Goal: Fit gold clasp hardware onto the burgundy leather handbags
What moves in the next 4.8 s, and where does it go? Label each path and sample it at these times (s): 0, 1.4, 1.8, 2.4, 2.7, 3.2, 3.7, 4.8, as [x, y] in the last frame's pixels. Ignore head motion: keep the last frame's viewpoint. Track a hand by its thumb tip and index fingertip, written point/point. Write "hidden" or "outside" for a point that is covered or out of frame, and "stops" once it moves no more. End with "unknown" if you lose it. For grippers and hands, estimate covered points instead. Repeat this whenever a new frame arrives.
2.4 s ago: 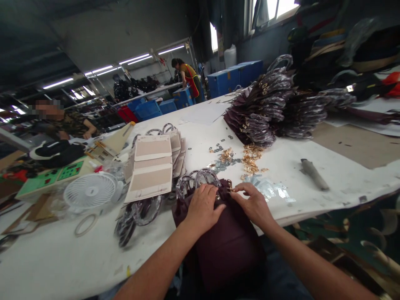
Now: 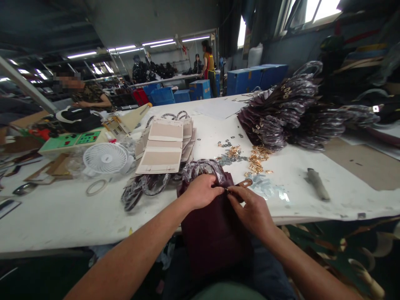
burgundy handbag panel with beige backing: [214, 225] hidden hidden [232, 204] [209, 229] [214, 231] [206, 201] [207, 214]

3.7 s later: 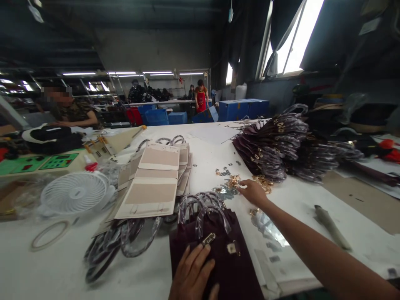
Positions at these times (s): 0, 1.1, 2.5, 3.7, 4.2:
burgundy handbag panel with beige backing: [216, 265] [220, 296] [220, 296] outside outside
gold clasp: hidden outside outside [227, 254] [228, 256]
left hand: [209, 279]/[215, 264] outside outside [201, 264]/[203, 249] [196, 258]/[213, 253]
right hand: [240, 188]/[239, 185] outside outside [228, 265]/[224, 252] [230, 259]/[221, 250]

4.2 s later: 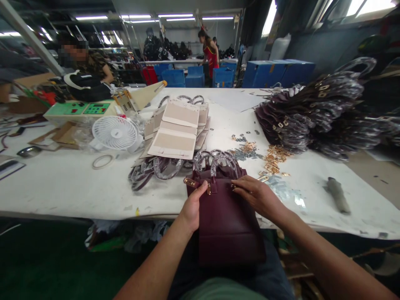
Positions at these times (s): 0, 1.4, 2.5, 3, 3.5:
burgundy handbag panel with beige backing: [227, 217] [223, 215] [221, 219] [222, 220] [220, 225]
left hand: [208, 183]/[222, 184] [207, 182]/[218, 183] [207, 183]/[217, 186] [207, 183]/[217, 185] [231, 203]/[222, 166]
right hand: [235, 188]/[228, 183] [227, 190]/[223, 186] [225, 192]/[223, 193] [223, 191]/[220, 192] [213, 246]/[222, 205]

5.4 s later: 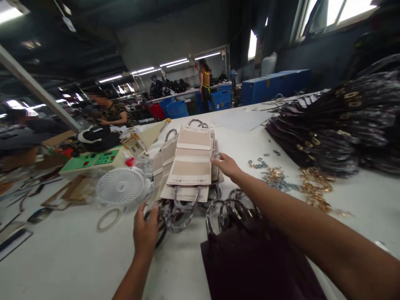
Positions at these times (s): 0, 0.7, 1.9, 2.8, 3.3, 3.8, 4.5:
burgundy handbag panel with beige backing: [256, 267] [273, 290] outside outside outside outside outside
small gold strap loop: hidden hidden [299, 283] [257, 268] [250, 265] [242, 261] hidden
left hand: [157, 205]/[148, 202] [256, 270]/[228, 240] [250, 283]/[236, 257] [241, 257]/[235, 260] [230, 266]/[232, 268] [235, 272]/[234, 259] [232, 253]/[237, 250]
right hand: [213, 160]/[218, 155] [318, 297]/[318, 260] [310, 275]/[296, 274] [258, 282]/[255, 260] [250, 277]/[253, 263] [244, 272]/[246, 261] [244, 263]/[240, 259]

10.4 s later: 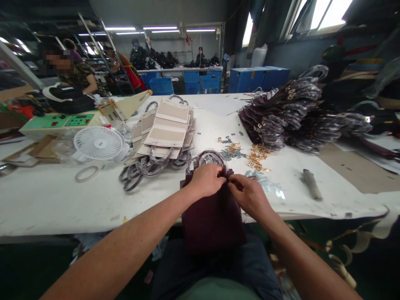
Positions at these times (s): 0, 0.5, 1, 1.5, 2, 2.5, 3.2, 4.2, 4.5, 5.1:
burgundy handbag panel with beige backing: [212, 213] [212, 215] [214, 202] [217, 191] [211, 199] stops
gold clasp: hidden hidden hidden hidden hidden hidden [198, 206] [207, 232] [210, 232] [210, 233]
right hand: [231, 184]/[227, 182] [232, 183]/[233, 175] unknown

